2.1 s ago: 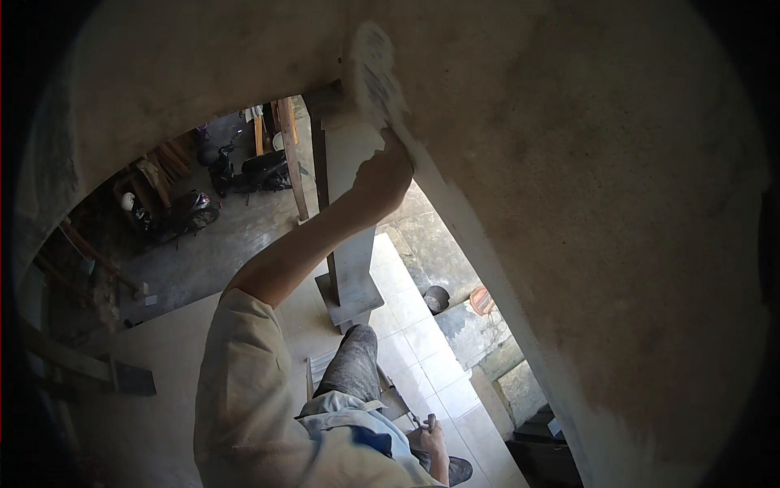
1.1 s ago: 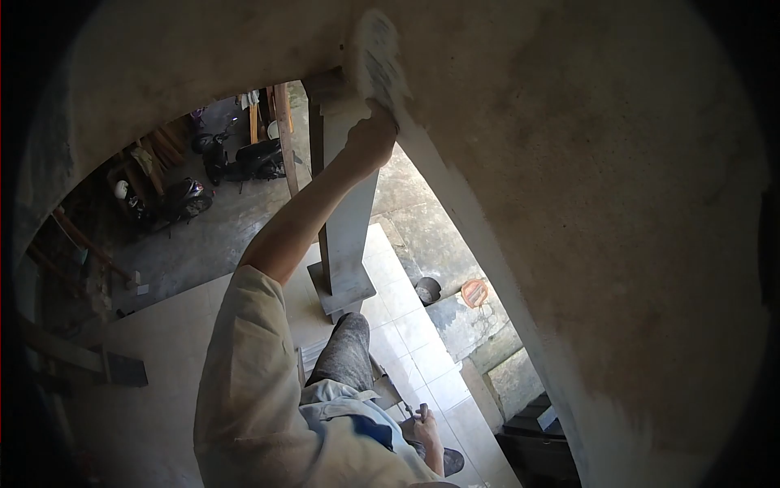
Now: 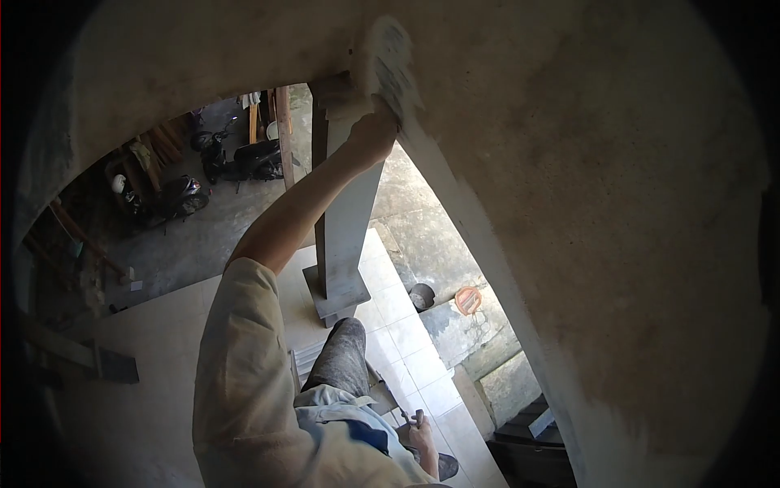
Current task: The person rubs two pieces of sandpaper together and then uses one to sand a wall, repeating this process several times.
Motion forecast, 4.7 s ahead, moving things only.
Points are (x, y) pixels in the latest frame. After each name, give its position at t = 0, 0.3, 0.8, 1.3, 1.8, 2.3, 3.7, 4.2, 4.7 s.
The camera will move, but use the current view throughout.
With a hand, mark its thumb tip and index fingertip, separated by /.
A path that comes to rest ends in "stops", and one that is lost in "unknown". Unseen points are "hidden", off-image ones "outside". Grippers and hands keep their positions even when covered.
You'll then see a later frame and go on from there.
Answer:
wide reddish-brown sandpaper sheet: (384, 109) (384, 104) (385, 112) (379, 106) (388, 126) (388, 124) (386, 120) (387, 125) (401, 145)
left hand: (387, 135)/(374, 102) (384, 130)/(374, 95) (381, 131)/(372, 96) (384, 134)/(373, 97) (392, 161)/(385, 120) (388, 156)/(384, 117) (384, 150)/(382, 111) (384, 161)/(384, 118) (400, 177)/(401, 131)

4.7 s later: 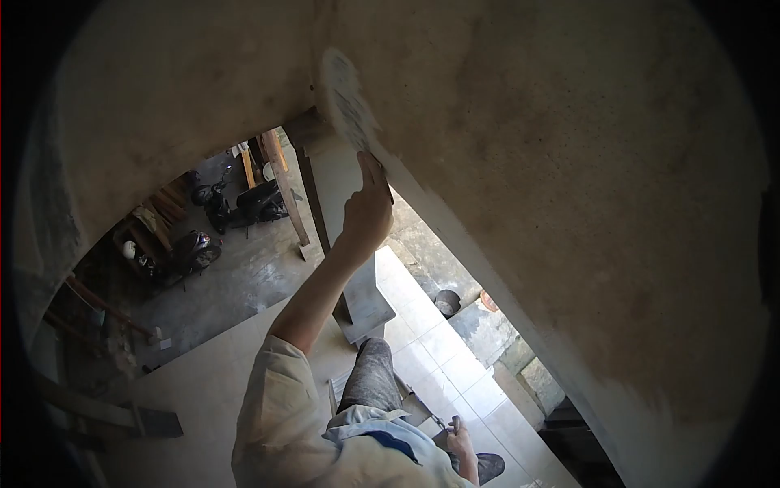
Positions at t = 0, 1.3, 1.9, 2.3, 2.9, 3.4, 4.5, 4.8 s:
wide reddish-brown sandpaper sheet: (372, 170) (465, 398) (463, 403) (456, 403) (466, 397) (468, 388) (480, 384) (473, 385)
narrow folded sandpaper piece: (456, 423) (490, 401) (480, 393) hidden hidden hidden hidden hidden
left hand: (379, 200)/(368, 158) (475, 382)/(480, 392) (477, 378)/(479, 398) (473, 377)/(477, 396) (461, 364)/(473, 385) (467, 364)/(481, 385) (479, 361)/(493, 383) (476, 363)/(490, 384)
right hand: (453, 432)/(452, 423) (485, 404)/(488, 401) (475, 404)/(479, 392) (465, 404)/(471, 390) (446, 399)/(460, 385) (457, 399)/(468, 387) (463, 401)/(478, 384) (461, 397)/(477, 380)

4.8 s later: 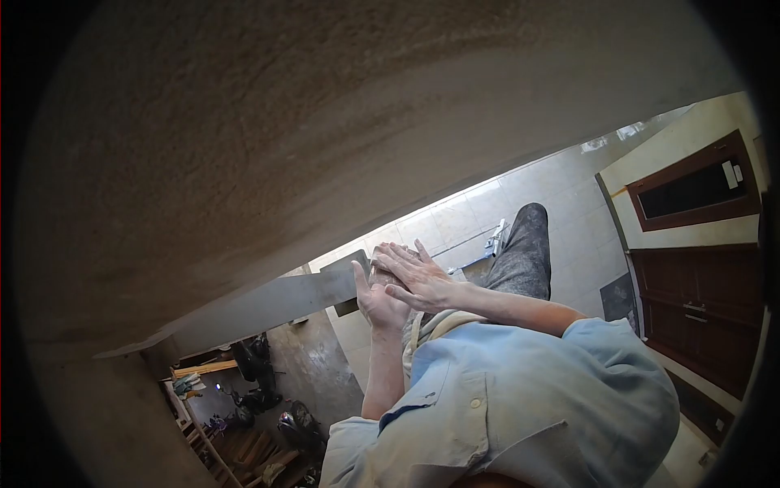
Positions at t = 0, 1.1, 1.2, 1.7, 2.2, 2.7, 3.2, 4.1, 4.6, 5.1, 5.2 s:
wide reddish-brown sandpaper sheet: (381, 271) (380, 267) (377, 271) (372, 272) (378, 273) (376, 285) (361, 296) (389, 283) (386, 269) (390, 278) (389, 278)
narrow folded sandpaper piece: hidden hidden hidden hidden hidden (373, 265) (426, 247) (415, 251) (375, 257) hidden hidden
left hand: (352, 267)/(391, 244) (358, 268)/(393, 248) (355, 269)/(389, 249) (357, 272)/(386, 252) (361, 270)/(389, 253) (348, 270)/(378, 250) (357, 287)/(369, 278) (377, 275)/(390, 263) (387, 270)/(393, 253) (374, 279)/(385, 267) (376, 279)/(386, 266)
right hand: (390, 291)/(384, 257) (389, 279)/(386, 254) (389, 289)/(384, 262) (387, 289)/(381, 261) (387, 300)/(380, 270) (387, 280)/(376, 259) (428, 246)/(422, 240) (408, 247)/(403, 241) (399, 276)/(397, 253) (413, 248)/(406, 244) (409, 255)/(408, 241)

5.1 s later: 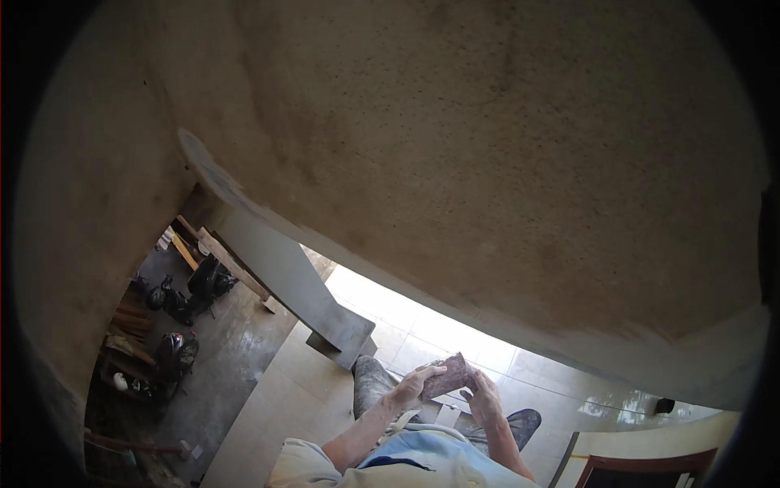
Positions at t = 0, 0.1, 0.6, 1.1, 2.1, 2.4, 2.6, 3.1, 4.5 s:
wide reddish-brown sandpaper sheet: (445, 377) (444, 376) (454, 372) (452, 380) (453, 412) stops
narrow folded sandpaper piece: hidden hidden hidden hidden (252, 244) (239, 206) (245, 202) (234, 196) (242, 191)
left hand: (443, 369)/(453, 368) (445, 370)/(454, 368) (457, 378)/(462, 373) (442, 353)/(450, 351) (257, 257)/(245, 249) (247, 209)/(231, 198) (263, 218)/(238, 196) (260, 211)/(231, 189) (267, 210)/(225, 186)
right hand: (477, 374)/(470, 367) (471, 375)/(472, 366) (452, 389)/(463, 373) (476, 376)/(466, 371) (465, 401)/(467, 403) stops

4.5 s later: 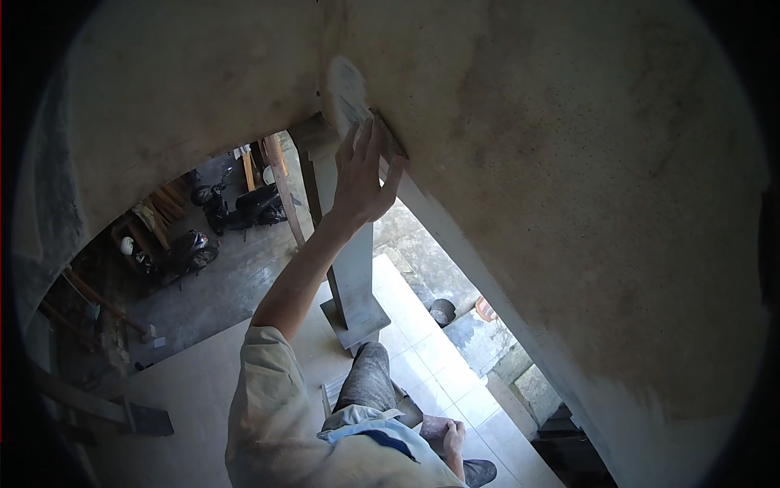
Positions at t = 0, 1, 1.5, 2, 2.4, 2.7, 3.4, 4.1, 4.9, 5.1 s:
narrow folded sandpaper piece: (389, 134) (381, 130) (376, 121) (370, 116) (360, 119) (364, 124) (361, 119) (358, 112) (380, 117) (372, 109)
left hand: (403, 162)/(374, 122) (390, 142)/(374, 110) (373, 128)/(365, 98) (373, 133)/(365, 102) (367, 118)/(355, 100) (371, 137)/(359, 104) (352, 116)/(352, 101) (364, 118)/(350, 91) (371, 126)/(364, 99) (369, 125)/(364, 98)

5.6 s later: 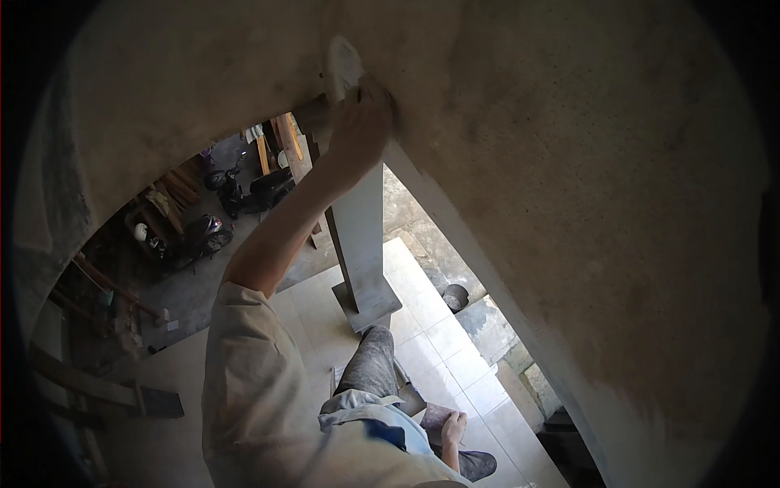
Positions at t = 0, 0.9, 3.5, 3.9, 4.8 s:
narrow folded sandpaper piece: (384, 98) (394, 94) (367, 84) stops
left hand: (372, 109)/(367, 80) (389, 124)/(388, 88) (370, 108)/(359, 79) (370, 111)/(359, 79) (364, 107)/(355, 79)

